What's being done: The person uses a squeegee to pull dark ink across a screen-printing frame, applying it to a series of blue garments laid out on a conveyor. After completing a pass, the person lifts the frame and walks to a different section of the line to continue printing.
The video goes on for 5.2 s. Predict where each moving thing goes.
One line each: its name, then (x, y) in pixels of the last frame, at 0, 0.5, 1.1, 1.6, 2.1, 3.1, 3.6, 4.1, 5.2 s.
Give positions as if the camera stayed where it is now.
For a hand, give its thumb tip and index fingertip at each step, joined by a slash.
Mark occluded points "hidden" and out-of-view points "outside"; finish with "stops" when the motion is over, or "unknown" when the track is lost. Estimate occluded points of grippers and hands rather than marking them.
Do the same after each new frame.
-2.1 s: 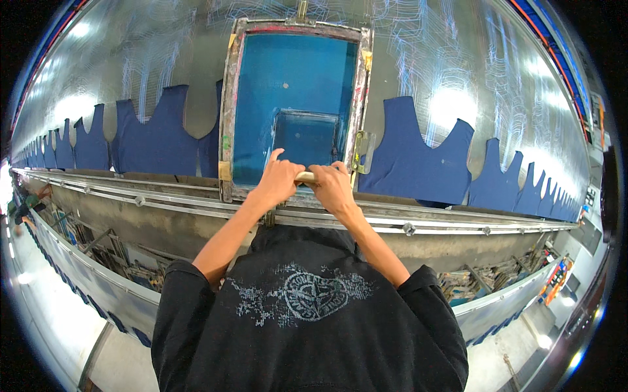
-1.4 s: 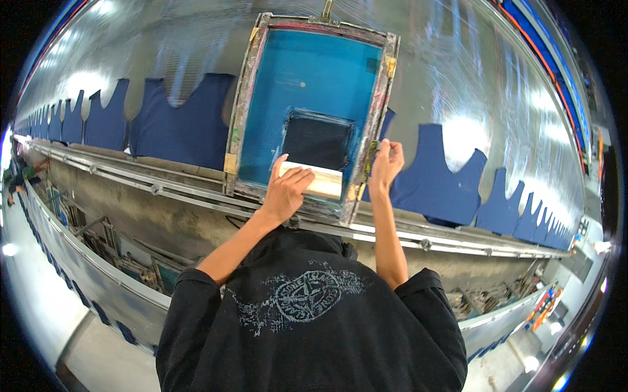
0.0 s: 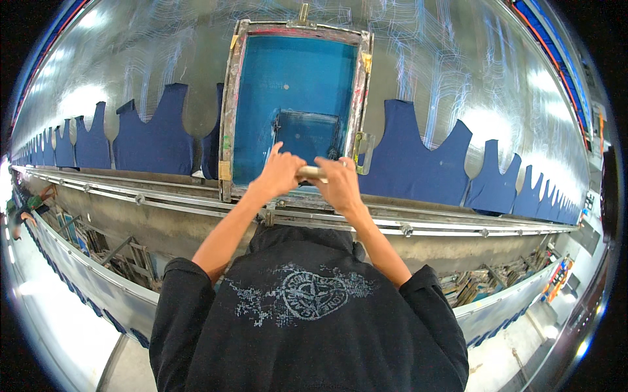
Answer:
screen-printing frame with blue mesh: (295, 113) (293, 115) (175, 109) (160, 113) (160, 113) (108, 119) (99, 123) (99, 123) (77, 127)
wooden-handled squeegee: (307, 173) (296, 178) (170, 166) (174, 121) (165, 162) (102, 161) (105, 143) (99, 162) (71, 158)
left hand: (295, 174)/(302, 167) (283, 184)/(298, 173) (164, 170)/(169, 163) (170, 127)/(170, 121) (161, 162)/(165, 159) (100, 164)/(101, 158) (102, 145)/(103, 142) (98, 163)/(100, 159) (71, 161)/(71, 157)
right hand: (320, 176)/(321, 161) (372, 128)/(370, 138) (224, 114)/(225, 122) (171, 113)/(177, 99) (170, 164)/(170, 152) (131, 119)/(134, 125) (107, 120)/(112, 118) (101, 163)/(99, 155) (86, 129)/(86, 135)

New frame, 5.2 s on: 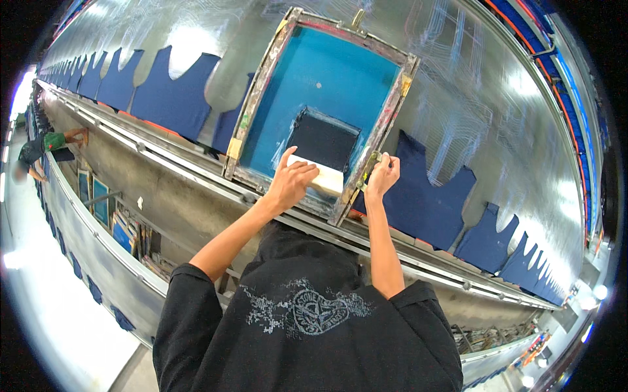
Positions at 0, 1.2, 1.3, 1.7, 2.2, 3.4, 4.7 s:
screen-printing frame with blue mesh: (316, 113) (314, 115) (313, 117) (284, 99) (203, 77) (202, 79) (138, 65)
wooden-handled squeegee: (315, 175) (328, 135) (328, 132) (265, 159) (176, 119) (189, 90) (131, 66)
left hand: (306, 179)/(317, 173) (311, 137)/(319, 134) (312, 134)/(324, 131) (256, 164)/(270, 156) (171, 122)/(175, 119) (181, 94)/(188, 89) (131, 70)/(133, 68)
right hand: (388, 155)/(383, 164) (368, 153)/(386, 152) (376, 150)/(382, 156) (357, 134)/(352, 143) (242, 90)/(244, 98) (233, 85)/(238, 96) (129, 65)/(133, 57)

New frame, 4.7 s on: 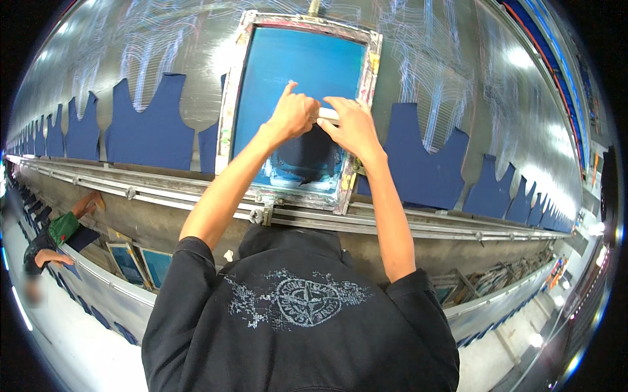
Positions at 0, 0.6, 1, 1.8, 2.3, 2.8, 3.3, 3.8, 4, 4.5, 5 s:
screen-printing frame with blue mesh: (297, 108) (297, 108) (297, 107) (172, 97) (149, 98) (154, 100) (157, 96) (161, 97) (148, 99) (144, 99) (156, 99)
wooden-handled squeegee: (319, 115) (329, 127) (306, 172) (169, 147) (155, 132) (161, 107) (148, 155) (151, 154) (157, 138) (148, 157) (148, 123)
left hand: (306, 120)/(312, 116) (312, 135)/(316, 132) (297, 183)/(306, 169) (165, 156)/(170, 148) (149, 134)/(158, 123) (151, 116)/(158, 108) (144, 169)/(147, 151) (146, 163)/(151, 149) (150, 144)/(154, 136) (143, 156)/(151, 146) (141, 132)/(148, 119)
right hand: (330, 118)/(334, 103) (368, 138)/(381, 130) (384, 123)/(383, 137) (222, 101)/(232, 100) (164, 137)/(160, 127) (202, 101)/(211, 109) (211, 102)/(211, 113) (215, 102)/(219, 111) (191, 97)/(203, 94) (150, 159)/(151, 147) (203, 98)/(205, 113)

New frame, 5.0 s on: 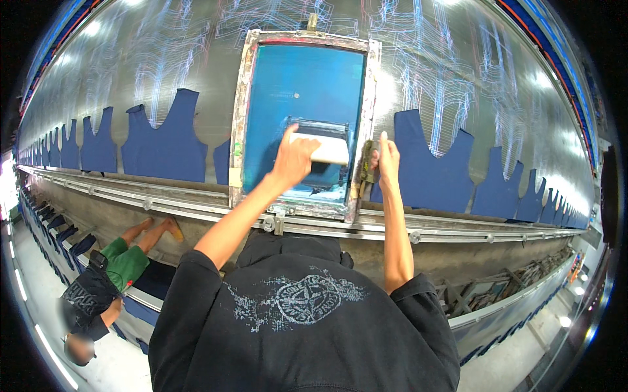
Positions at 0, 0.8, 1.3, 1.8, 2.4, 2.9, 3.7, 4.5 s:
screen-printing frame with blue mesh: (305, 123) (190, 117) (178, 117) (178, 117) (156, 117) (118, 124) (102, 129) (104, 122)
wooden-handled squeegee: (319, 149) (185, 166) (186, 114) (189, 138) (151, 169) (109, 163) (107, 161) (94, 158)
left hand: (307, 157)/(319, 145) (180, 174)/(185, 163) (184, 120)/(188, 116) (179, 144)/(185, 138) (147, 179)/(150, 166) (106, 167)/(109, 161) (105, 165)/(109, 162) (93, 165)/(94, 158)
right hand: (381, 135)/(378, 147) (242, 119)/(244, 126) (188, 120)/(191, 114) (202, 137)/(214, 126) (193, 115)/(193, 125) (138, 124)/(140, 129) (106, 165)/(109, 154) (113, 122)/(115, 127)

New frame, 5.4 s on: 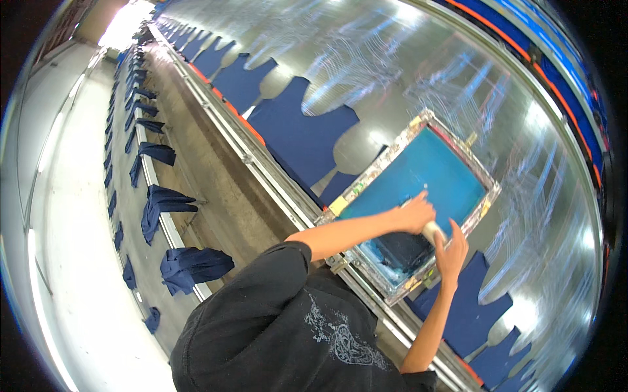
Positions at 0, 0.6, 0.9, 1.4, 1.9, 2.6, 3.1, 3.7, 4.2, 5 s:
screen-printing frame with blue mesh: (410, 206) (410, 206) (412, 204) (352, 141) (324, 121) (318, 115) (321, 122) (264, 75) (257, 73) (261, 76)
wooden-handled squeegee: (427, 226) (413, 239) (404, 240) (325, 184) (310, 160) (303, 155) (290, 157) (235, 99) (259, 75) (256, 83)
left hand: (416, 227)/(419, 225) (401, 234)/(409, 232) (392, 240)/(409, 238) (312, 186)/(327, 181) (302, 157)/(311, 155) (298, 156)/(306, 155) (277, 158)/(293, 151) (228, 103)/(237, 98) (256, 79)/(261, 78) (249, 83)/(255, 82)
right hand: (444, 235)/(454, 226) (432, 259)/(447, 254) (457, 251)/(449, 257) (395, 185)/(388, 191) (364, 154)/(368, 157) (310, 161)/(321, 150) (364, 150)/(359, 159) (283, 93)/(283, 99) (260, 72)/(268, 67) (279, 90)/(278, 98)

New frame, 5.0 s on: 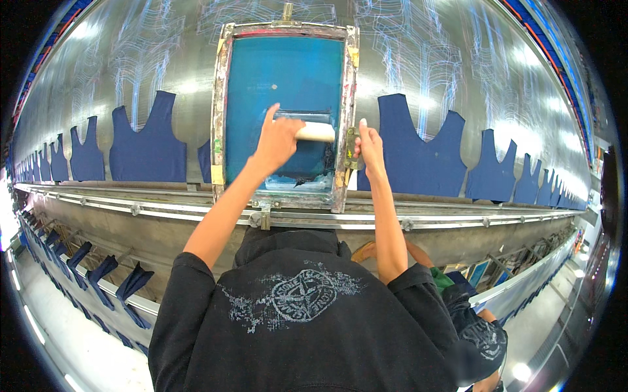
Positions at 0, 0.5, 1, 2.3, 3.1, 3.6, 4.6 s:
screen-printing frame with blue mesh: (285, 114) (206, 110) (165, 119) (155, 121) (101, 132) (93, 133) (76, 138)
wooden-handled squeegee: (306, 131) (213, 170) (169, 168) (152, 179) (101, 170) (97, 165) (75, 175)
left hand: (292, 138)/(303, 129) (206, 182)/(214, 167) (162, 175)/(168, 167) (145, 185)/(148, 172) (98, 173)/(100, 168) (96, 166)/(99, 160) (74, 180)/(75, 172)
right hand: (360, 123)/(358, 133) (275, 113)/(275, 124) (213, 115)/(219, 122) (196, 114)/(196, 127) (114, 129)/(120, 128) (100, 165)/(97, 160) (89, 136)/(91, 141)

